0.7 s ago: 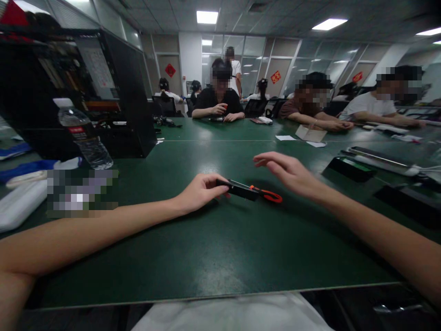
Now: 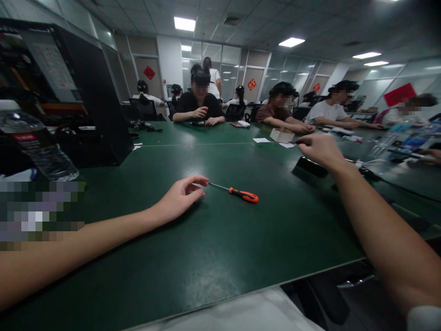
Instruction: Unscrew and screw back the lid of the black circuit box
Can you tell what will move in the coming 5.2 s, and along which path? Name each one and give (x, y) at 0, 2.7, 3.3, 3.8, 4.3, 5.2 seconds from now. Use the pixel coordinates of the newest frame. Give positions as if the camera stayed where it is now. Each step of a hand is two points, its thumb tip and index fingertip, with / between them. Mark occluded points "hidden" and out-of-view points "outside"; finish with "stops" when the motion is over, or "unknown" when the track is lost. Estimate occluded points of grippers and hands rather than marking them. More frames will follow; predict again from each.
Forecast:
black circuit box: (304, 141) (382, 225) (382, 225) (382, 225) (382, 225) hidden
black circuit box: hidden hidden (217, 181) (212, 191) (213, 198) (213, 197)
orange and black screwdriver: (238, 193) (238, 193) (238, 193) (229, 208) (235, 201) (262, 166)
black circuit box lid: hidden hidden (218, 173) (213, 185) (215, 193) (213, 190)
left hand: (206, 190)/(209, 182) (206, 195)/(210, 193) (205, 190)/(205, 174) (206, 189)/(207, 176) (209, 194)/(211, 186) (211, 197)/(215, 186)

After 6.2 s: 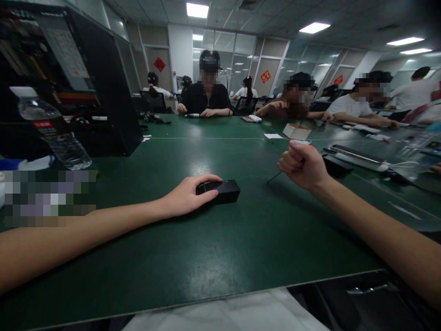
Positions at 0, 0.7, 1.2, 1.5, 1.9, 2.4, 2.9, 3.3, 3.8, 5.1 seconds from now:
orange and black screwdriver: (287, 166) (291, 171) (289, 172) (290, 170) (289, 172) (290, 168) (295, 158) (236, 152) (239, 149) (235, 155)
right hand: (288, 142)/(303, 161) (296, 140)/(306, 162) (295, 144)/(303, 165) (291, 140)/(303, 160) (286, 143)/(299, 160) (292, 141)/(306, 156) (304, 113)/(323, 138) (227, 109)/(247, 131) (230, 105)/(252, 127) (222, 117)/(241, 134)

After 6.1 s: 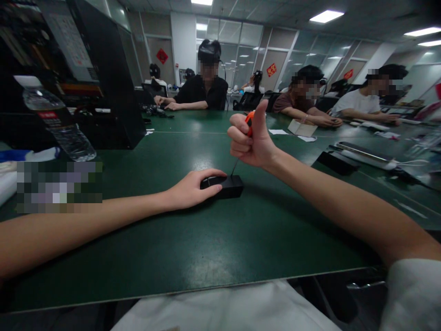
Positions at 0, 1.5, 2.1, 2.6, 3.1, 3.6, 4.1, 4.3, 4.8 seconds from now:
orange and black screwdriver: (242, 145) (245, 146) (244, 159) (246, 149) (246, 148) (245, 150) (242, 154) (237, 155) (247, 156)
right hand: (254, 93)/(243, 129) (242, 135)/(250, 142) (243, 163)/(230, 169) (242, 158)/(239, 161) (243, 152)/(235, 154) (244, 152)/(239, 154) (240, 153)/(236, 148) (237, 154)/(233, 152) (245, 152)/(237, 154)

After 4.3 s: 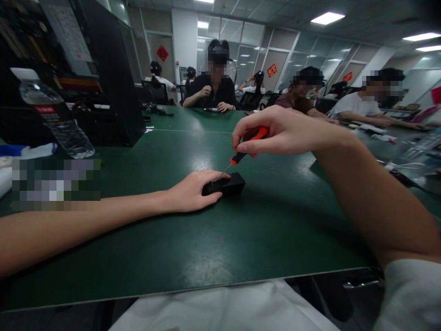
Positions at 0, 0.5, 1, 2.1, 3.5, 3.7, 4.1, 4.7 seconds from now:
orange and black screwdriver: (240, 154) (250, 156) (247, 153) (251, 154) (232, 155) (240, 151) (262, 156) (242, 143)
left hand: (221, 195)/(232, 179) (221, 194)/(233, 179) (220, 190)/(233, 182) (220, 192)/(233, 183) (229, 176)/(236, 177) (234, 172)/(235, 173) (251, 171)/(248, 172) (241, 169)/(246, 171)
right hand: (240, 154)/(235, 152) (248, 152)/(240, 153) (251, 148)/(240, 152) (251, 151)/(241, 155) (235, 156)/(220, 160) (231, 160)/(232, 151) (261, 160)/(266, 158) (242, 135)/(233, 120)

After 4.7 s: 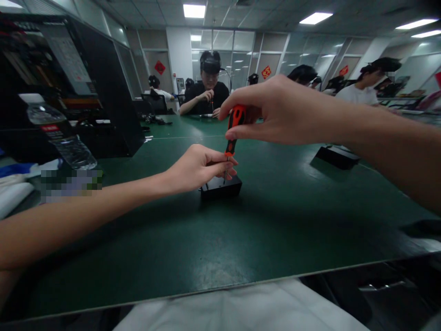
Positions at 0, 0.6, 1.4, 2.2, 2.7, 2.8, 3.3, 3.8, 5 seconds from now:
black circuit box: (221, 188) (221, 188) (221, 188) (221, 188) (221, 182) (225, 183) (226, 183) (226, 183) (224, 169)
orange and black screwdriver: (231, 143) (228, 151) (220, 150) (220, 156) (241, 162) (244, 163) (259, 168) (259, 170) hidden
black circuit box lid: (221, 182) (221, 182) (221, 182) (221, 182) (221, 178) (225, 179) (226, 180) (226, 179) (226, 164)
left hand: (233, 169)/(239, 170) (231, 174)/(231, 180) (230, 176)/(229, 174) (222, 174)/(219, 181) (233, 190)/(229, 183) (236, 189)/(231, 182) (236, 189)/(235, 179) (237, 188)/(236, 177) (232, 168)/(230, 160)
right hand: (227, 136)/(219, 122) (225, 149)/(219, 144) (216, 150)/(214, 151) (215, 163)/(218, 159) unknown

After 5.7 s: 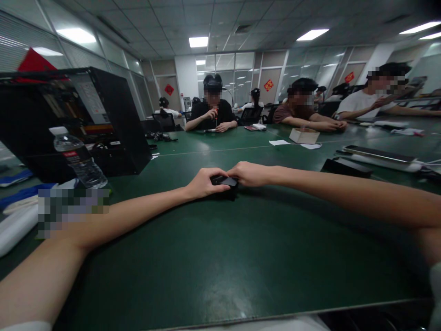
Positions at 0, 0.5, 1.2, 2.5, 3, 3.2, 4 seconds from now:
black circuit box: (225, 185) (224, 186) (218, 198) (215, 211) stops
black circuit box lid: (227, 181) (225, 181) (219, 191) (214, 201) (213, 198) (213, 194) (214, 193)
left hand: (230, 188)/(229, 178) (228, 186)/(228, 178) (215, 197)/(220, 188) (208, 206)/(210, 199) (204, 200)/(208, 200) (203, 195)/(207, 198) (202, 194)/(204, 203)
right hand: (235, 180)/(230, 184) (237, 184)/(233, 186) (233, 187)/(225, 186) (226, 206)/(215, 201) (227, 197)/(222, 203) (227, 195)/(226, 204) (226, 193)/(227, 202)

